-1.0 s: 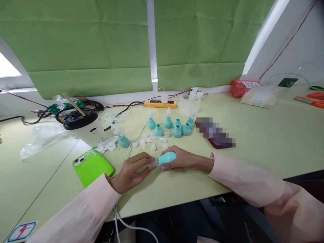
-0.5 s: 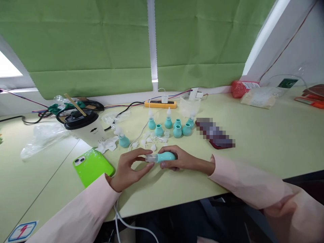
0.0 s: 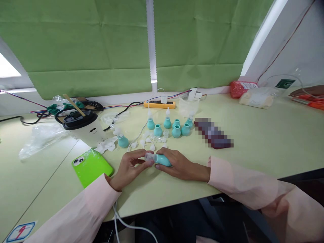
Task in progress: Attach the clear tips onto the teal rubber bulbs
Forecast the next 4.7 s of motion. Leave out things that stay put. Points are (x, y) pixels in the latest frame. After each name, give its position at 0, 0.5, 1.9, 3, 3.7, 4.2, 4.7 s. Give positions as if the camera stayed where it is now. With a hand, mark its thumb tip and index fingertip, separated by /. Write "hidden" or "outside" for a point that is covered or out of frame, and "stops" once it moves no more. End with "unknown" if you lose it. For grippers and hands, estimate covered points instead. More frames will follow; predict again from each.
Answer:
teal rubber bulb: (164, 160) (142, 162) (141, 164) (143, 167) (145, 168) (142, 169) (142, 169)
clear plastic connector: (150, 159) (143, 150) (151, 158) (152, 163) stops
left hand: (153, 163)/(156, 159) (145, 151)/(150, 144) (154, 162)/(155, 154) (155, 168)/(157, 157) (154, 167)/(156, 157) (156, 162)/(160, 163) (157, 165)/(161, 162)
right hand: (157, 167)/(155, 158) (165, 147)/(165, 137) (163, 158)/(158, 153) (163, 163)/(157, 161) (161, 163)/(156, 161) (162, 163)/(155, 153) (162, 164)/(158, 161)

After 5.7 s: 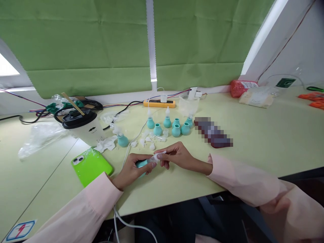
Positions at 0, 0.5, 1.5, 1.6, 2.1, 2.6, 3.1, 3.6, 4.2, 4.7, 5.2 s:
teal rubber bulb: (142, 167) (141, 172) (142, 170) (142, 169) (142, 167) (171, 148) (176, 142) (177, 140) (177, 140) (179, 137) (179, 137)
clear plastic connector: (152, 160) (152, 161) (153, 161) (152, 161) (152, 161) (172, 138) (177, 133) stops
translucent white nozzle tip: (159, 156) (157, 156) (160, 155) (159, 155) (160, 156) (173, 132) (178, 126) stops
left hand: (157, 165)/(157, 168) (154, 161)/(157, 168) (156, 163)/(157, 172) (156, 163)/(160, 167) (154, 166)/(158, 159) (150, 156)/(152, 147) (153, 162)/(158, 150) (152, 161)/(156, 150) (152, 161)/(156, 152) (151, 159)/(154, 150) (150, 158)/(152, 147)
right hand: (159, 157)/(155, 160) (160, 154)/(157, 154) (159, 164)/(155, 157) (159, 164)/(155, 155) (159, 165)/(154, 157) (169, 137)/(176, 136) (175, 127)/(182, 130) (174, 126)/(182, 128) (175, 124)/(183, 127) (186, 113)/(184, 112) (165, 140)/(154, 131)

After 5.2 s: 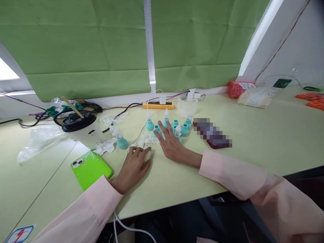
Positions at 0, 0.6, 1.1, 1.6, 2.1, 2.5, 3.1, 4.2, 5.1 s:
left hand: (150, 160)/(152, 149) (150, 161)/(154, 148) (146, 159)/(153, 151) (146, 153)/(148, 153) (147, 151)/(150, 150) (150, 152)/(152, 153) (157, 151)/(159, 151) (155, 156)/(160, 153) (154, 157)/(161, 152)
right hand: (165, 141)/(153, 133) (164, 144)/(156, 131) (169, 144)/(163, 144) (158, 150)/(156, 149) (160, 160)/(156, 151) (160, 160)/(157, 155) (159, 159)/(157, 152) (159, 159)/(158, 155) (159, 157)/(158, 155)

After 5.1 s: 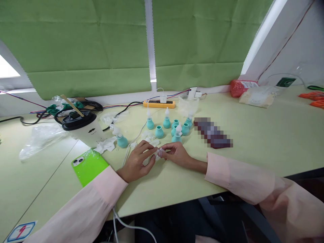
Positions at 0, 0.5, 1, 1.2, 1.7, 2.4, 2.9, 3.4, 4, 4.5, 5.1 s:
left hand: (154, 156)/(161, 151) (156, 155)/(161, 152) (161, 156)/(163, 153) (162, 159)/(163, 157) (162, 160)/(161, 159) (162, 162)/(162, 157) (160, 160)/(162, 157) (161, 160)/(164, 155) (159, 156)/(163, 152) (158, 156)/(162, 150) (154, 148)/(158, 160)

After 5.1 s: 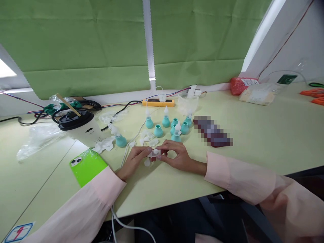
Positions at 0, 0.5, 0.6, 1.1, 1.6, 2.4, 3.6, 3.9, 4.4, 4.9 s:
clear plastic connector: (154, 153) (153, 153) (153, 153) (152, 152) (151, 154) (153, 155) (155, 154) (154, 151) (142, 145) (144, 146)
left hand: (152, 148)/(156, 160) (156, 154)/(156, 157) (156, 154)/(157, 158) (156, 154)/(156, 158) (155, 157)/(155, 155) (155, 159)/(158, 152) (156, 159)/(160, 149) (154, 156)/(157, 147) (147, 147)/(143, 144) (149, 149)/(143, 146)
right hand: (158, 158)/(155, 150) (159, 158)/(155, 147) (159, 157)/(156, 149) (158, 158)/(153, 147) (159, 157)/(154, 149) (158, 154)/(155, 151) (161, 160)/(154, 147) (160, 157)/(154, 143) (160, 143)/(150, 130) (156, 147)/(151, 130)

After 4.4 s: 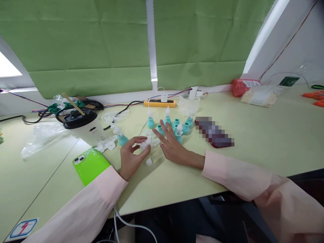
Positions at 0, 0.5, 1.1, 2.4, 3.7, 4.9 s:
clear plastic connector: (145, 144) (146, 146) (148, 145) (150, 143) (149, 158) (149, 164)
teal rubber bulb: (159, 130) (159, 130) hidden (162, 150) (162, 160) (161, 164)
left hand: (150, 147)/(146, 144) (152, 148)/(146, 145) (153, 147)/(147, 145) (152, 145)/(150, 140) (146, 144)/(141, 160) (148, 155)/(144, 169)
right hand: (162, 142)/(152, 129) (158, 147)/(153, 130) (164, 139)/(154, 133) (163, 156)/(155, 145) (157, 166)/(157, 157) (152, 170)/(154, 163)

